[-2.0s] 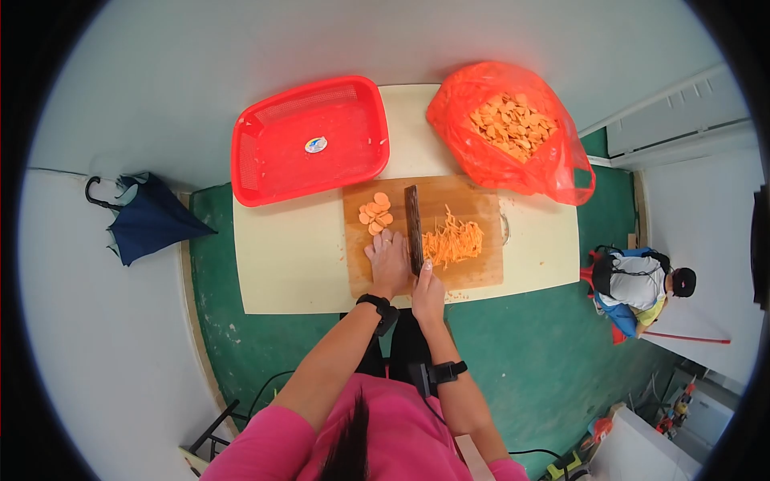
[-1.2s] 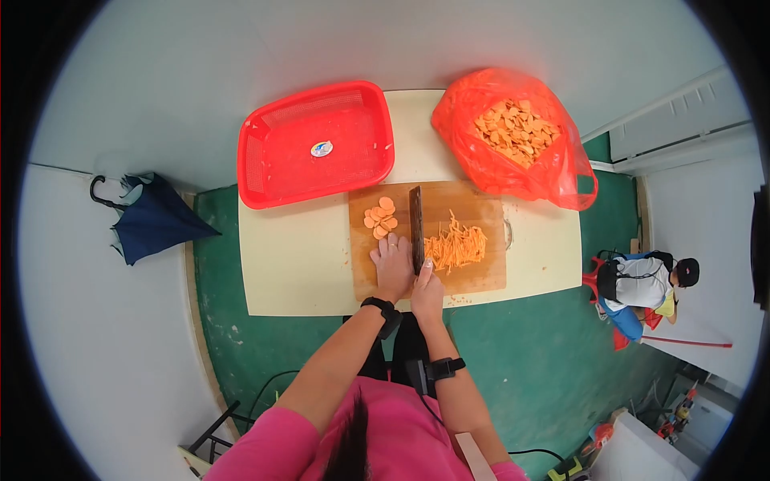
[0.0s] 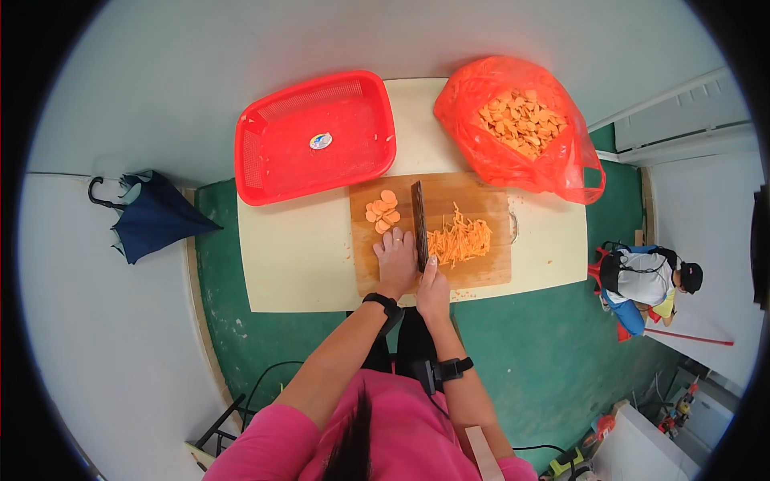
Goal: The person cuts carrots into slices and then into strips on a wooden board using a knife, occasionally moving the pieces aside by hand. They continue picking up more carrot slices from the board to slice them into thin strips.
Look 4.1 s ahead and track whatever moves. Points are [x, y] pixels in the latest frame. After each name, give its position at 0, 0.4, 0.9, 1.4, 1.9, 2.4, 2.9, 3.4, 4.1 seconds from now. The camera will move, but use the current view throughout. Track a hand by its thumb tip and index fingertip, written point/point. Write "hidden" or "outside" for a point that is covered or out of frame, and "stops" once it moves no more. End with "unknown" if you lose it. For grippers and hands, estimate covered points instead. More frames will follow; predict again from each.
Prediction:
dark cleaver knife: [420, 224] [428, 225] [419, 223] [421, 227] [422, 223] [419, 222] [435, 221] [436, 224] [429, 224]
left hand: [415, 248]/[409, 243] [413, 247]/[408, 241] [414, 245]/[408, 242] [412, 247]/[408, 242] [413, 249]/[408, 243] [411, 252]/[407, 244] [406, 250]/[406, 245] [370, 242]/[367, 241] [381, 229]/[371, 231]
right hand: [431, 258]/[420, 278] [438, 259]/[422, 283] [433, 256]/[420, 280] [437, 261]/[423, 287] [438, 255]/[424, 280] [433, 255]/[420, 280] [449, 255]/[429, 282] [451, 252]/[434, 279] [445, 252]/[429, 276]

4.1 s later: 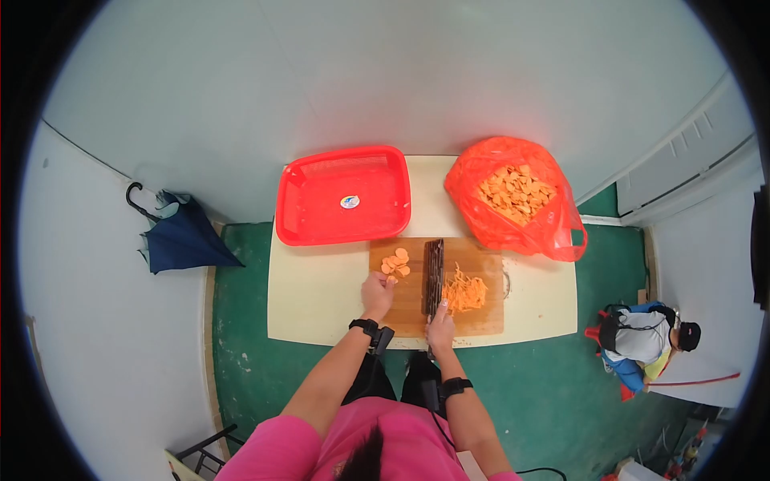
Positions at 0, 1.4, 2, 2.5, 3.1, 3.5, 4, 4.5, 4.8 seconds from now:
round carrot slice: [391, 280] [420, 300] [421, 303] [421, 303] [422, 299] [422, 300] [423, 300] hidden hidden
left hand: [394, 279]/[384, 280] [417, 298]/[411, 298] [412, 301]/[409, 301] [417, 298]/[410, 296] [419, 298]/[414, 296] stops

